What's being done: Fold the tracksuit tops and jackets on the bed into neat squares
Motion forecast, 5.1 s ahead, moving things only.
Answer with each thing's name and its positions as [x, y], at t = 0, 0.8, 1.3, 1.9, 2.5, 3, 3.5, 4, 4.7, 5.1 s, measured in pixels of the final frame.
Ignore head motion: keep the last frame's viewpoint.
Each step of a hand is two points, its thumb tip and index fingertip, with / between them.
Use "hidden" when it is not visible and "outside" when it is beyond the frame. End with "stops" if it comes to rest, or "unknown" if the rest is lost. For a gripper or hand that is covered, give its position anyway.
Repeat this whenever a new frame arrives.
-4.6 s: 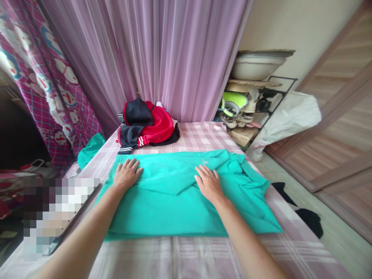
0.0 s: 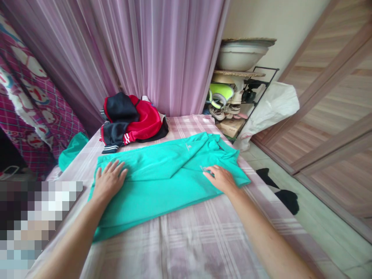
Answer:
left hand: [125, 172]/[125, 164] [135, 178]/[134, 171] [136, 165]/[129, 157] [136, 165]/[129, 158] [113, 176]/[113, 169] [114, 176]/[115, 169] [115, 176]/[113, 167] [101, 168]/[103, 169] [111, 166]/[102, 169] [116, 143]/[110, 147]
right hand: [205, 173]/[205, 171] [161, 172]/[162, 162] [161, 172]/[162, 162] unknown

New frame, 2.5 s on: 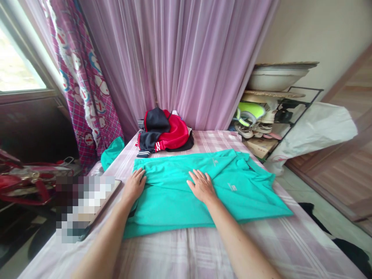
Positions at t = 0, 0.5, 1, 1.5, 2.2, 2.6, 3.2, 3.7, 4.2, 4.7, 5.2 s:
teal jacket: [198, 192] [198, 192] [198, 192] [202, 189] [200, 189] [205, 187] [218, 190] [214, 188] [201, 189] [204, 191] [206, 189]
left hand: [145, 177]/[145, 171] [146, 177]/[147, 171] [147, 178]/[145, 169] [137, 168]/[137, 169] [144, 168]/[136, 170] [154, 149]/[148, 152] [203, 155]/[202, 154] [184, 158]/[180, 155] [170, 191]/[160, 193] [177, 166]/[174, 166] [192, 180]/[193, 171]
right hand: [188, 181]/[189, 173] [187, 184]/[186, 175] [148, 222]/[147, 207] [128, 233]/[132, 215] [134, 217]/[134, 220] [155, 201]/[148, 193] [229, 202]/[234, 193] [222, 203]/[223, 196] [227, 182]/[222, 179] [241, 186]/[241, 182] [226, 185]/[222, 174]

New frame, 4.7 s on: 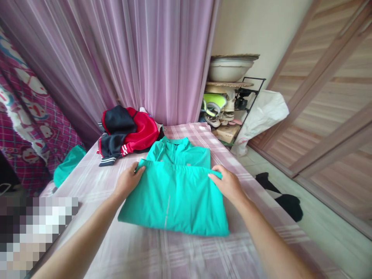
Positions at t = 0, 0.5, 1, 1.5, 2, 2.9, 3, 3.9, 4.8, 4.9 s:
left hand: [145, 169]/[143, 170] [161, 181]/[162, 171] [160, 186]/[158, 173] [149, 187]/[146, 182] [150, 198]/[149, 192] [141, 253]/[150, 212] [136, 256]/[146, 214] [136, 167]/[135, 173] [161, 165]/[158, 158] [167, 165]/[164, 159]
right hand: [208, 176]/[208, 172] [193, 179]/[190, 168] [188, 195]/[186, 181] [209, 188]/[207, 179] [214, 188]/[210, 178] [228, 224]/[211, 206] [227, 221]/[212, 205] [207, 160]/[211, 152] [179, 159]/[178, 149] [170, 158]/[169, 150]

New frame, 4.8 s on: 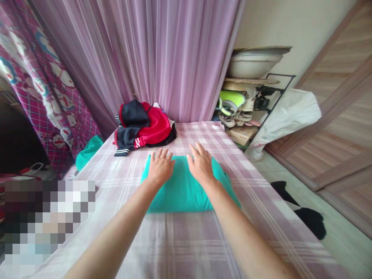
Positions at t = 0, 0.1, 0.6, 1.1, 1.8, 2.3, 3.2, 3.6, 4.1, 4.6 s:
left hand: [171, 160]/[169, 153] [177, 161]/[174, 155] [169, 165]/[166, 157] [162, 166]/[159, 158] [162, 166]/[159, 158] [162, 166]/[159, 158] [162, 166]/[159, 159] [172, 164]/[167, 155] [169, 173]/[165, 163] [168, 173]/[163, 164]
right hand: [190, 155]/[189, 146] [181, 154]/[180, 145] [192, 165]/[194, 159] [213, 170]/[217, 163] [216, 176]/[223, 168] [216, 174]/[217, 173] [198, 169]/[200, 160] [198, 170]/[201, 161] [199, 171]/[201, 162] [184, 175]/[185, 165]

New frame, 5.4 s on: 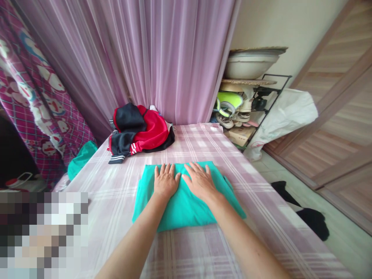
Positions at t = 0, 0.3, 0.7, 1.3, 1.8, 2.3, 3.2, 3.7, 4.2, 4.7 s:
teal jacket: [185, 198] [185, 198] [185, 198] [185, 194] [183, 196] [183, 196] [181, 194] [203, 126] [204, 136] [204, 136]
left hand: [179, 173]/[174, 164] [180, 173]/[175, 164] [179, 173]/[175, 164] [179, 173]/[175, 164] [179, 173]/[174, 164] [163, 180]/[157, 169] [147, 185]/[145, 186] [176, 127]/[171, 125] [170, 168]/[173, 165] [162, 162]/[164, 161]
right hand: [184, 174]/[184, 164] [196, 170]/[199, 162] [211, 176]/[216, 167] [220, 174]/[219, 175] [206, 171]/[206, 159] [198, 174]/[200, 165] [218, 182]/[218, 182] [232, 120]/[236, 119] [213, 150]/[216, 143] [190, 157]/[189, 151]

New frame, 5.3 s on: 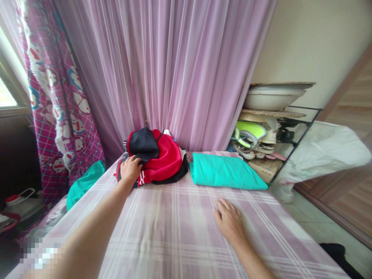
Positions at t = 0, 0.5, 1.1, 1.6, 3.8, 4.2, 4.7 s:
red and navy tracksuit top with white collar: [151, 157] [149, 174] [157, 196] [158, 236] [165, 245] [168, 229] [152, 210]
left hand: [142, 163]/[141, 160] [143, 196]/[146, 197] [148, 187]/[140, 178] outside [130, 204]/[132, 191] outside/[161, 271] unknown
right hand: [217, 209]/[214, 202] [217, 208]/[214, 201] [219, 222]/[214, 215] [217, 193]/[215, 178] [244, 198]/[251, 204] [238, 220]/[239, 211] [214, 205]/[211, 204]

